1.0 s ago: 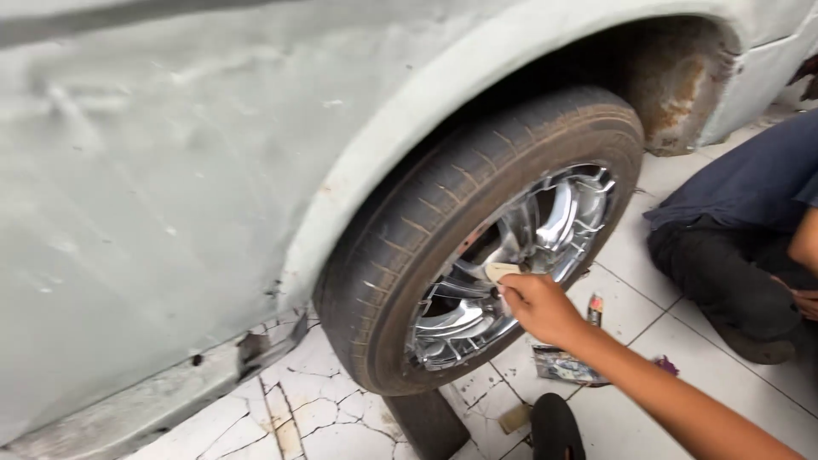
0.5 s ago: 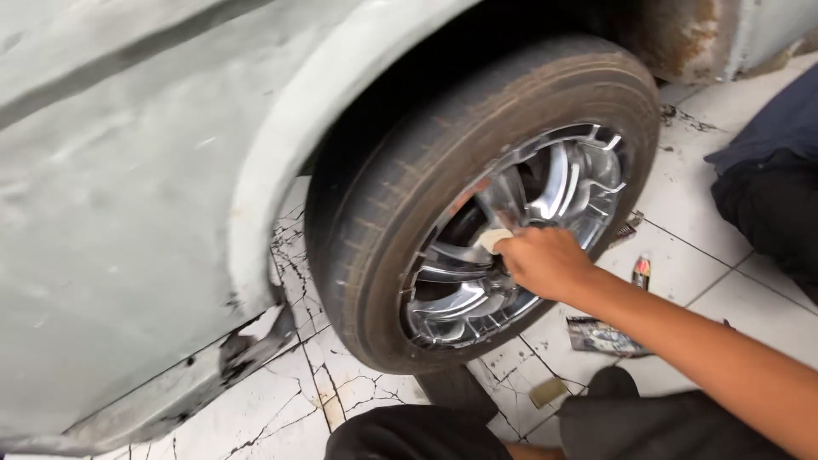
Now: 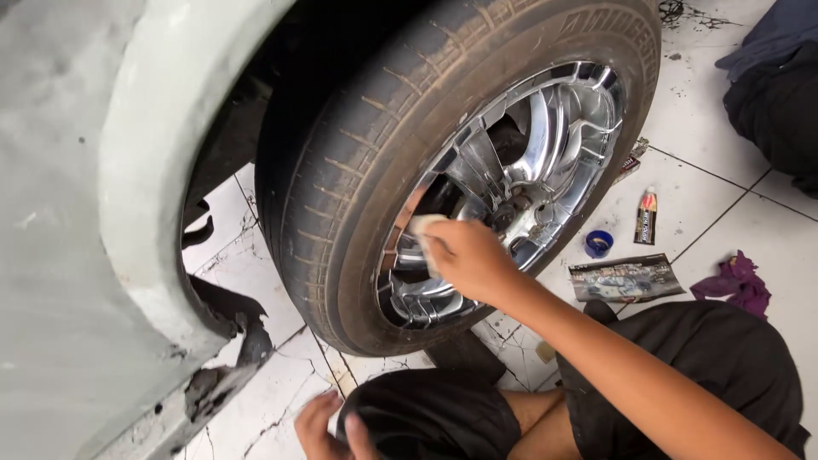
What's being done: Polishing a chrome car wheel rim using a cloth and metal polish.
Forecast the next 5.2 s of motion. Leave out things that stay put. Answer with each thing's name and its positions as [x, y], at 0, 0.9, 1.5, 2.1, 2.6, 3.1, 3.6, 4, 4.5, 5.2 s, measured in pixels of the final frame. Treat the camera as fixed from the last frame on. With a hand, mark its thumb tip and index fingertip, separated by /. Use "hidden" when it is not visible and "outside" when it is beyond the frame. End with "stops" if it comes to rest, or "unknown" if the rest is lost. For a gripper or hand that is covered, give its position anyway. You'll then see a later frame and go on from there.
small beige polishing cloth: [426, 235] [415, 277] [437, 293] [406, 238] [391, 241] [374, 247] [386, 249] [402, 218] [382, 266] [428, 264]
right hand: [428, 245]/[428, 255] [419, 278]/[429, 297] [440, 297]/[452, 312] [407, 229]/[411, 245] [397, 229]/[395, 228] [391, 232]/[387, 226] [398, 242]/[396, 234] [404, 223]/[397, 220] [400, 251]/[398, 252] [430, 272]/[425, 284]

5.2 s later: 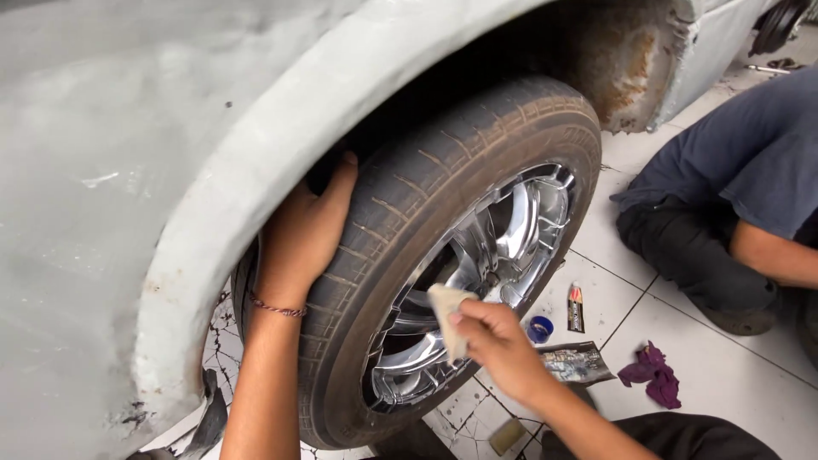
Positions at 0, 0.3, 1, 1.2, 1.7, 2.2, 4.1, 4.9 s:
small beige polishing cloth: [450, 314] [540, 274] [585, 325] [580, 338] [564, 326] [556, 328] [521, 328] [543, 289]
left hand: [351, 162]/[336, 152] [365, 163]/[340, 149] [535, 347]/[536, 337] [546, 336]/[539, 321] [560, 351]/[541, 319] [559, 358]/[538, 318] unknown
right hand: [452, 322]/[445, 334] [543, 286]/[532, 291] [589, 336]/[586, 338] [585, 346]/[582, 348] [582, 335]/[568, 334] [576, 335]/[559, 334] [524, 327]/[509, 326] [540, 292]/[536, 296]

